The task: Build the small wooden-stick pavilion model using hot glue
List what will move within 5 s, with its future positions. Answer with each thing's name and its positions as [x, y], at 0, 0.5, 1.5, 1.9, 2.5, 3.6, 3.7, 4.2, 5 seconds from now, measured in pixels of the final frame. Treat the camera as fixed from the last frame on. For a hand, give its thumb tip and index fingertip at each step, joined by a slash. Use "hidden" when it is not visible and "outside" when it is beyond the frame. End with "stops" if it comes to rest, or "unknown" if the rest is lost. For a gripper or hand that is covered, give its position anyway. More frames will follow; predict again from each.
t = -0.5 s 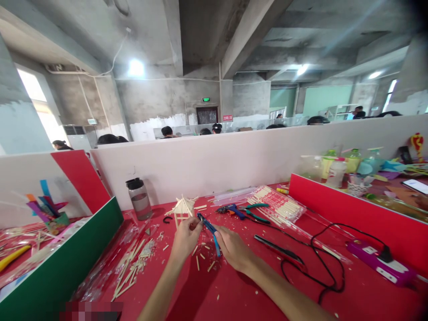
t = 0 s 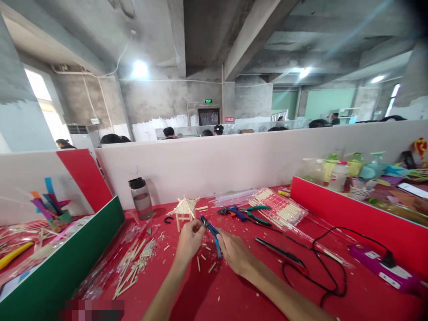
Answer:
blue-handled cutting pliers: [211, 227] [211, 226] [235, 227] hidden hidden hidden hidden hidden hidden
short wooden stick: [201, 224] [201, 223] [206, 224] [217, 232] [220, 234] [219, 232] stops
left hand: [185, 224]/[185, 231] [186, 221]/[185, 229] [190, 221]/[188, 228] [198, 231]/[196, 238] [200, 231]/[200, 239] [200, 230]/[198, 240] [200, 231]/[198, 240] [198, 233]/[197, 241] [194, 235]/[195, 237]
right hand: [199, 232]/[193, 229] [199, 231]/[194, 230] [216, 229]/[219, 217] [201, 225]/[200, 226] [199, 228]/[203, 230] stops

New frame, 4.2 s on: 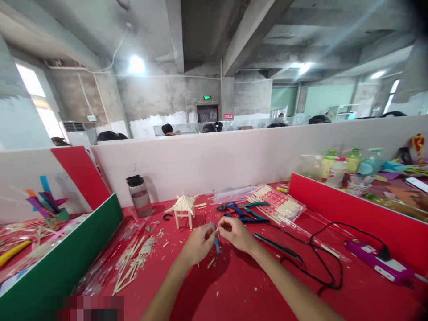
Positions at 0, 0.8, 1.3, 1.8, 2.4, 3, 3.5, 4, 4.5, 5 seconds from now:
short wooden stick: [217, 229] [215, 227] [213, 224] [216, 225] [216, 226] [213, 225] [211, 224] [212, 224] [209, 225] [204, 222]
left hand: [197, 229]/[195, 237] [193, 231]/[194, 233] [192, 226]/[194, 229] [197, 224]/[196, 232] [198, 230]/[198, 226] [194, 222]/[193, 223] [191, 220]/[190, 223] [192, 223]/[193, 224] [185, 222]/[188, 225] [180, 219]/[183, 222]

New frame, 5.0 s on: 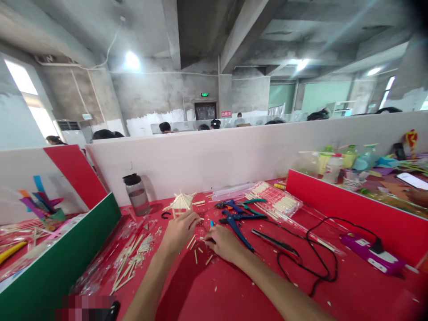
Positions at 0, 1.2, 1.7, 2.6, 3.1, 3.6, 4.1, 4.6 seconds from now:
short wooden stick: [201, 219] [204, 223] [207, 222] [209, 222] stops
left hand: [177, 217]/[181, 219] [183, 220]/[185, 223] [184, 220]/[187, 222] [187, 221]/[190, 222] [186, 221]/[189, 223] [189, 222]/[190, 224] stops

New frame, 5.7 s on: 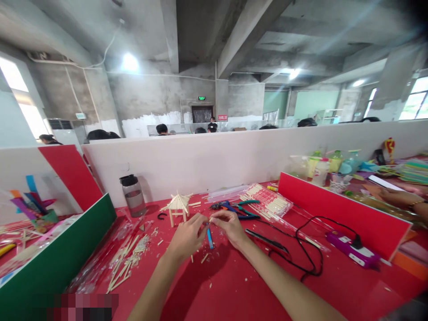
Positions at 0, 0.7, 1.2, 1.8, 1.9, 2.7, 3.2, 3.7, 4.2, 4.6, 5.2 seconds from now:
short wooden stick: [208, 221] [208, 223] [209, 223] [207, 223] [207, 223] [207, 223] [208, 225] [207, 224] [207, 224] [206, 223] [204, 229]
short wooden stick: [211, 220] [210, 221] [212, 221] [209, 223] [209, 223] [209, 223] [211, 225] [210, 224] [209, 224] [208, 224] [209, 229]
left hand: [187, 224]/[188, 223] [187, 222]/[189, 223] [188, 222]/[191, 224] [184, 223]/[186, 226] [184, 223]/[187, 227] [184, 223]/[187, 224] [187, 225]/[188, 226] [185, 225]/[186, 228] [186, 226]/[186, 228] [183, 225]/[183, 229] [184, 227]/[186, 231]
right hand: [191, 218]/[192, 216] [192, 219]/[192, 215] [192, 219]/[195, 216] [191, 220]/[190, 219] [191, 221]/[190, 221] [191, 220]/[191, 220] [191, 221]/[191, 223] [190, 223]/[189, 222] [190, 222]/[190, 224] [191, 222]/[188, 221] [190, 225]/[191, 226]

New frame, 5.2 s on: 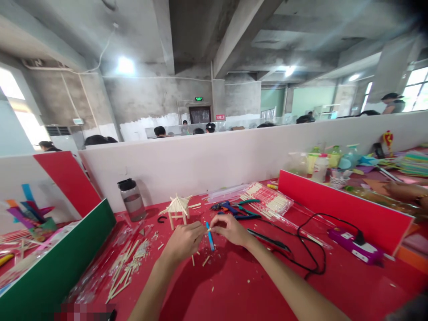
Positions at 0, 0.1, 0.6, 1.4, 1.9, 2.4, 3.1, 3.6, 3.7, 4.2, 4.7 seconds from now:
blue-handled cutting pliers: hidden hidden [229, 219] [229, 219] [229, 219] [229, 223] [223, 204] [204, 222] stops
short wooden stick: [205, 230] [204, 230] [202, 234] hidden hidden [203, 226] [197, 220] [190, 213] stops
short wooden stick: [209, 230] [209, 231] [207, 234] [207, 240] [206, 236] [207, 239] hidden hidden hidden hidden hidden
left hand: [184, 229]/[187, 233] [183, 230]/[187, 234] [179, 233]/[183, 238] [181, 243]/[182, 246] [183, 237]/[184, 239] [182, 226]/[183, 227] [175, 220]/[176, 220] [169, 215]/[170, 217] [169, 214]/[169, 216] [169, 215]/[170, 215] [169, 217]/[170, 219]
right hand: [190, 227]/[191, 228] [189, 228]/[191, 230] [187, 230]/[187, 232] [190, 237]/[189, 238] [190, 234]/[189, 235] [206, 229]/[214, 211] [206, 208]/[206, 203] [189, 223]/[185, 229] stops

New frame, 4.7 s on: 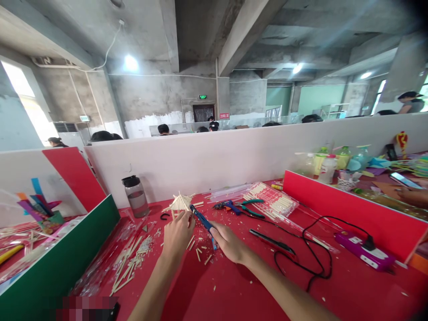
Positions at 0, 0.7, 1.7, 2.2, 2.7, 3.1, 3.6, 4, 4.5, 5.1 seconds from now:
blue-handled cutting pliers: [205, 221] [204, 220] [204, 220] [207, 213] [234, 219] [232, 224] [231, 217] stops
short wooden stick: [191, 212] [191, 212] [193, 213] [195, 212] hidden hidden hidden [204, 233] [204, 231] [206, 228]
left hand: [172, 215]/[172, 217] [172, 214]/[172, 217] [173, 216]/[174, 218] [174, 216]/[176, 215] [184, 231]/[185, 234] [180, 230]/[181, 234] unknown
right hand: [191, 224]/[187, 230] [191, 225]/[188, 234] [191, 225]/[185, 228] [195, 216]/[190, 218] [217, 221]/[221, 213] [207, 228]/[208, 213] [189, 232]/[188, 234] [190, 230]/[188, 233] [192, 230]/[191, 233] [194, 225]/[192, 227]

